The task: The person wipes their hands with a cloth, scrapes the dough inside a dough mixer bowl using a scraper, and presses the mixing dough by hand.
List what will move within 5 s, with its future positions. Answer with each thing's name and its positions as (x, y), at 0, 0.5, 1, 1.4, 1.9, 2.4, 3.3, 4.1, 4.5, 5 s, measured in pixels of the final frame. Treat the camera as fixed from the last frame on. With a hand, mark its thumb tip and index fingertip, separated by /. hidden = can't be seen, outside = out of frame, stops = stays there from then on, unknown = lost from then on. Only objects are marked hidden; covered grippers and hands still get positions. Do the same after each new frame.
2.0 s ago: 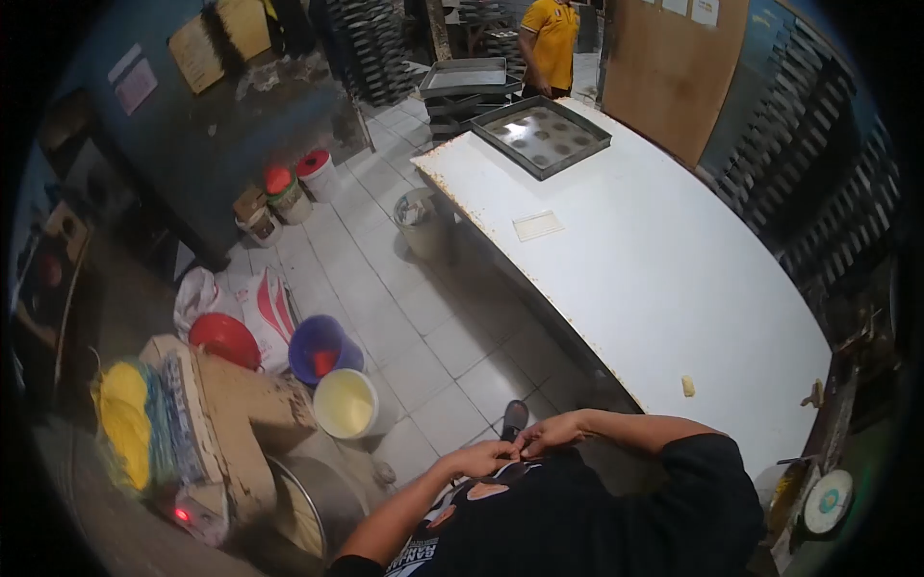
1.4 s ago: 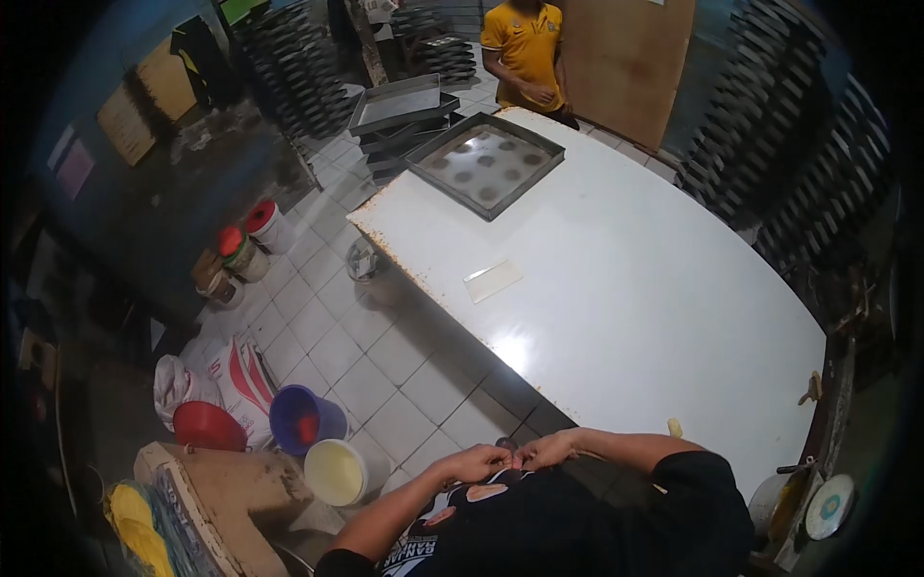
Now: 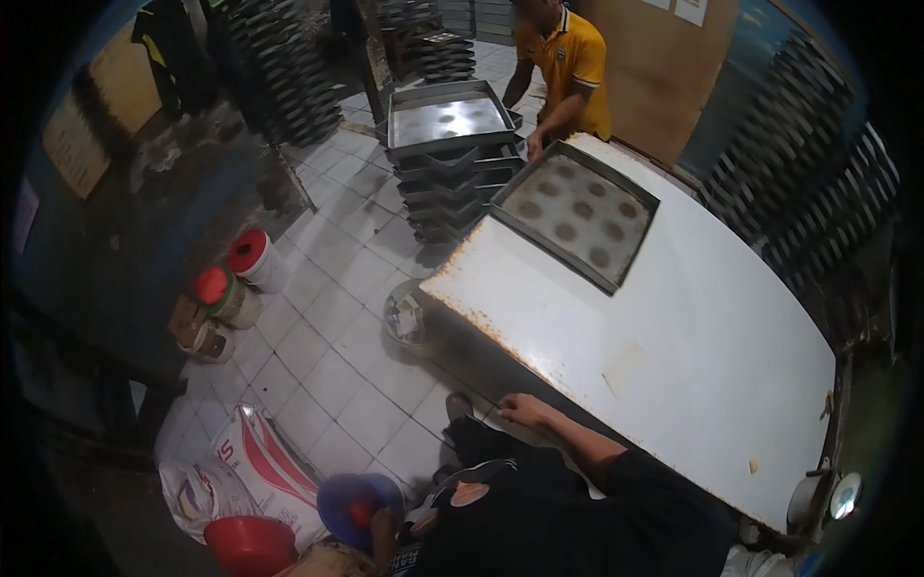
left hand: (395, 509)/(396, 512) (350, 458)/(344, 456) (305, 426)/(306, 429) (242, 357)/(241, 361) (250, 330)/(253, 334) (221, 191)/(224, 190) (223, 70)/(227, 63) (175, 126)/(173, 118) (159, 169)/(154, 157) (420, 408)/(442, 409)
right hand: (500, 414)/(502, 403) (392, 340)/(393, 332) (390, 339)/(399, 338) (362, 333)/(374, 338) (356, 307)/(360, 314) (292, 119)/(295, 119) (177, 84)/(178, 79) (109, 179)/(109, 167) (94, 297)/(86, 283) (367, 479)/(383, 496)

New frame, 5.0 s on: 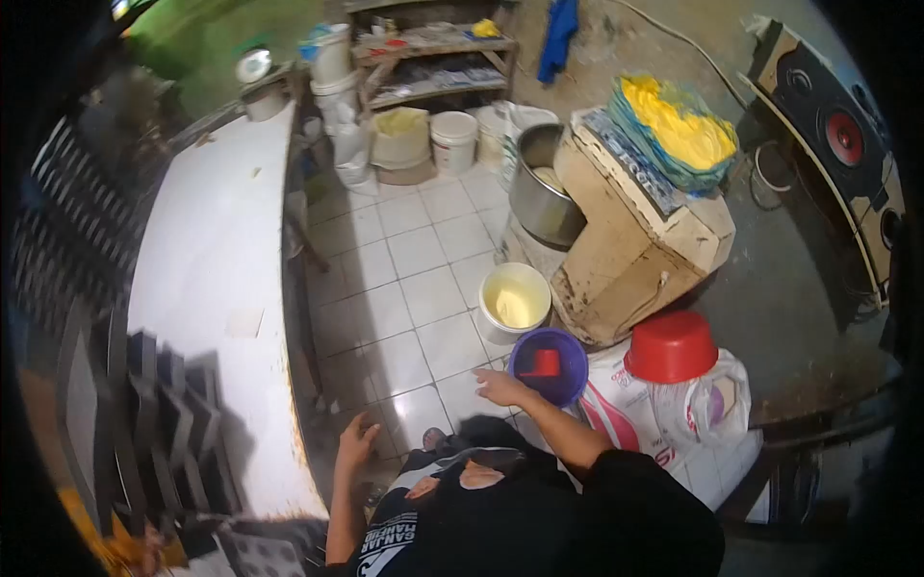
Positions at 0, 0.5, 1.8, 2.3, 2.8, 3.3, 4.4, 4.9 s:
small piece of dough: (256, 172) (256, 172) (372, 100) (439, 83) (480, 61) (541, 100) hidden hidden
left hand: (375, 423)/(364, 411) (313, 266)/(307, 266) (373, 87)/(380, 80) (442, 64)/(447, 69) (481, 55)/(486, 57) (495, 77)/(498, 86) (487, 89)/(487, 95) (403, 45)/(395, 37)
right hand: (479, 390)/(475, 369) (473, 287)/(476, 291) (374, 89)/(379, 90) (443, 66)/(448, 67) (480, 51)/(483, 53) (545, 92)/(545, 94) (544, 173)/(549, 173) (520, 106)/(531, 108)

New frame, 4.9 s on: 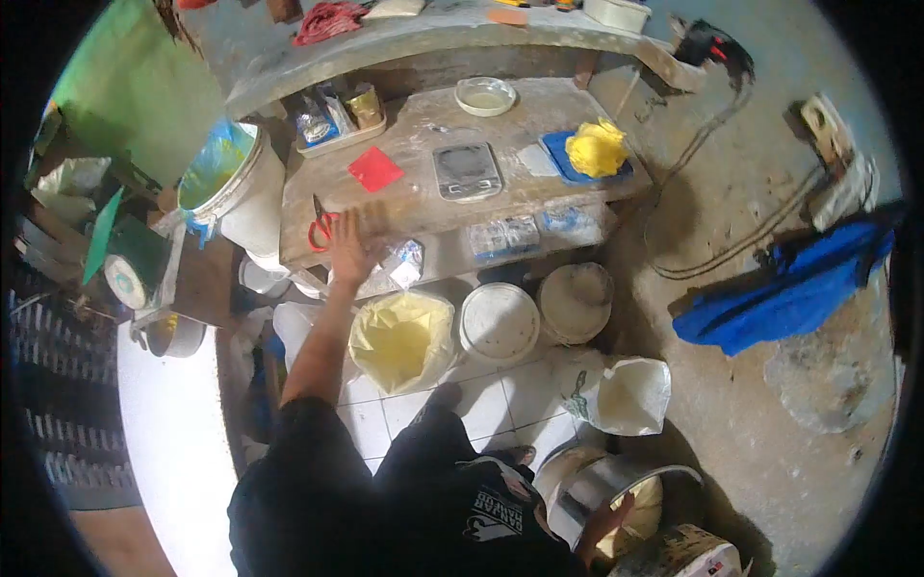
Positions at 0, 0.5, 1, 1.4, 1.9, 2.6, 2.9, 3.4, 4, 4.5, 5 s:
red plastic dough scraper: (374, 169) (393, 188) (586, 286) (670, 492) (583, 515) (614, 491) (596, 512) (586, 520) (581, 541) (595, 503) (594, 497)
left hand: (382, 238)/(355, 209) (409, 228)/(394, 194) (561, 309)/(569, 281) (596, 403)/(596, 397) (498, 392)/(495, 389) (529, 386)/(525, 383) (521, 386)/(513, 384) (519, 398)/(514, 394) (522, 396)/(519, 393) (525, 403)/(523, 399) (529, 413)/(525, 409)
right hand: (609, 496)/(626, 493) (567, 438)/(586, 427) (570, 397)/(558, 384) (667, 504)/(678, 503) (615, 496)/(609, 496) (622, 500)/(617, 497) (615, 509)/(612, 503) (605, 513)/(601, 510) (603, 514)/(599, 513) (611, 505)/(606, 506) (609, 499)/(603, 502)

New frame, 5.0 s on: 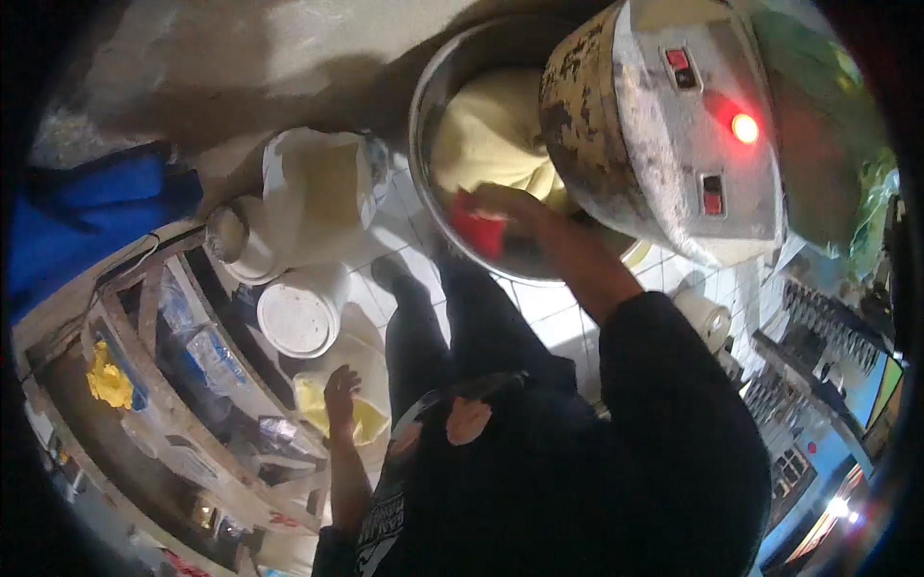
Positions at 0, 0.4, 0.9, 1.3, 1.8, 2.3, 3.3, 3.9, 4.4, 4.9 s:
red plastic dough scraper: (475, 224) (480, 231) (528, 239) (479, 177) (523, 204) (481, 221) (538, 248) (532, 198) (505, 184) (510, 180)
left hand: (347, 375)/(347, 366) (343, 377)/(343, 368) (364, 382)/(362, 372) (350, 394)/(350, 388) (337, 391)/(338, 383) (343, 386)/(343, 378) (348, 368)/(349, 359) (341, 369)/(342, 359) (348, 386)/(348, 377) (334, 364)/(335, 354)
right hand: (475, 216)/(482, 220) (473, 222)/(478, 224) (501, 230)/(504, 228) (486, 182)/(487, 182) (508, 197)/(508, 192) (473, 201)/(475, 205) (499, 230)/(503, 234) (533, 192)/(536, 195) (490, 202)/(492, 198) (523, 181)/(524, 188)

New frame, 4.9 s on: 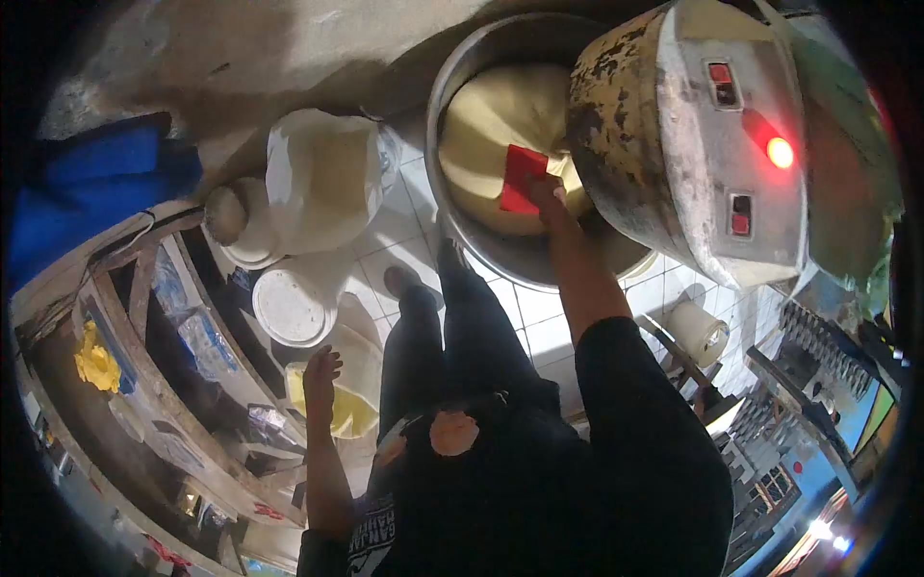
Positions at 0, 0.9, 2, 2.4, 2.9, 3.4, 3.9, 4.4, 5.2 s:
red plastic dough scraper: (523, 179) (503, 233) (564, 203) (383, 349) (284, 425) (237, 505) (237, 504) (237, 504) hidden
left hand: (330, 359)/(331, 348) (329, 373)/(331, 364) (344, 356)/(344, 343) (385, 414)/(373, 365) (273, 462)/(267, 454) (243, 515)/(239, 524) (355, 385)/(350, 374) (380, 367)/(383, 355) (360, 314)/(364, 307)
right hand: (537, 182)/(537, 188) (506, 223)/(508, 223) (553, 202)/(561, 196) (402, 381)/(386, 356) (458, 394)/(459, 379) (518, 360)/(521, 345) (545, 388)/(549, 383) (573, 379)/(570, 377) (542, 392)/(539, 387)

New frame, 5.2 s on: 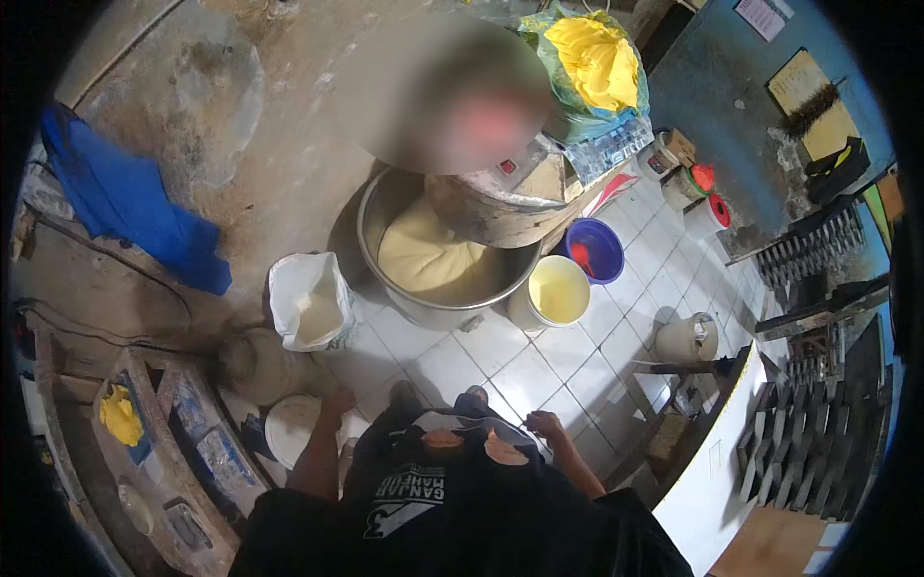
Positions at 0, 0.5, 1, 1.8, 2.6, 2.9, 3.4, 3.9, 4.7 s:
left hand: (352, 393)/(355, 392) (369, 361)/(373, 360) (361, 386)/(362, 385) (377, 401)/(378, 400) (356, 435)/(355, 432) (351, 376)/(352, 372) (418, 308)/(419, 289) (411, 304)/(412, 295) (410, 310)/(415, 294)
right hand: (530, 418)/(527, 417) (521, 432)/(522, 431) (512, 457)/(523, 454) (538, 460)/(544, 455) (534, 454)/(534, 452) (536, 442)/(534, 440) (478, 324)/(488, 309) (457, 320)/(457, 298) (455, 321)/(457, 301)

